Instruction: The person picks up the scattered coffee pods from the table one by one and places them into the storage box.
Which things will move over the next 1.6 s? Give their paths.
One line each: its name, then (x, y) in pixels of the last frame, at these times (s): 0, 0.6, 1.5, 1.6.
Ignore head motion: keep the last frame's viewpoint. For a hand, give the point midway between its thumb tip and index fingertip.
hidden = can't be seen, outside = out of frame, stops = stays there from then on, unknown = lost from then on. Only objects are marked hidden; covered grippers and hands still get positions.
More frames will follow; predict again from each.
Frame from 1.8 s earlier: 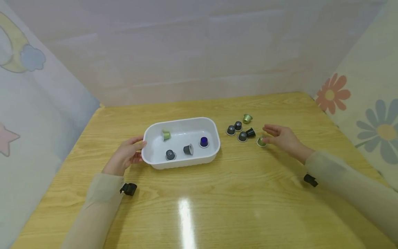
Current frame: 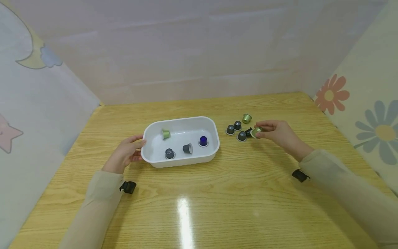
light green coffee pod: (256, 132) (252, 127) (239, 123) (238, 122)
right hand: (259, 129) (255, 124) (243, 119) (242, 119)

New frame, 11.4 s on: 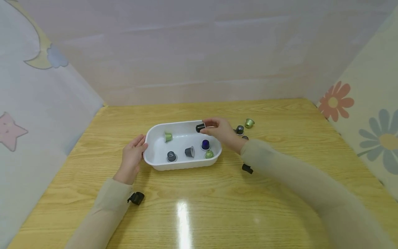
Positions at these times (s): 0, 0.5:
black coffee pod: (200, 128) (190, 131)
right hand: (205, 126) (195, 130)

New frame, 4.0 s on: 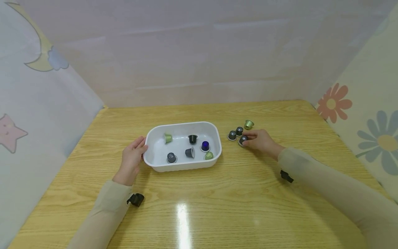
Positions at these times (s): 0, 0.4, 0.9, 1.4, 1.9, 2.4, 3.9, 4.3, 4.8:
dark gray coffee pod: (243, 140) (244, 138) (243, 135) (238, 133) (233, 133) (225, 135) (204, 144) (201, 147) (199, 157)
right hand: (247, 139) (247, 136) (246, 134) (242, 132) (236, 132) (228, 134) (206, 144) (203, 147) (220, 137)

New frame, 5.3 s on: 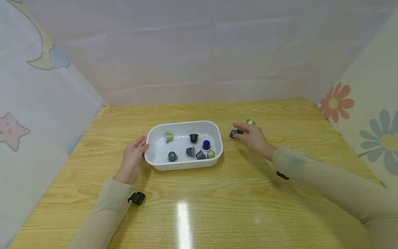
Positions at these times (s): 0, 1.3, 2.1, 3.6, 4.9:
dark gray coffee pod: (240, 131) (241, 130) (243, 130) (225, 121) (206, 136)
right hand: (238, 131) (244, 127) (247, 128) (230, 117) (235, 119)

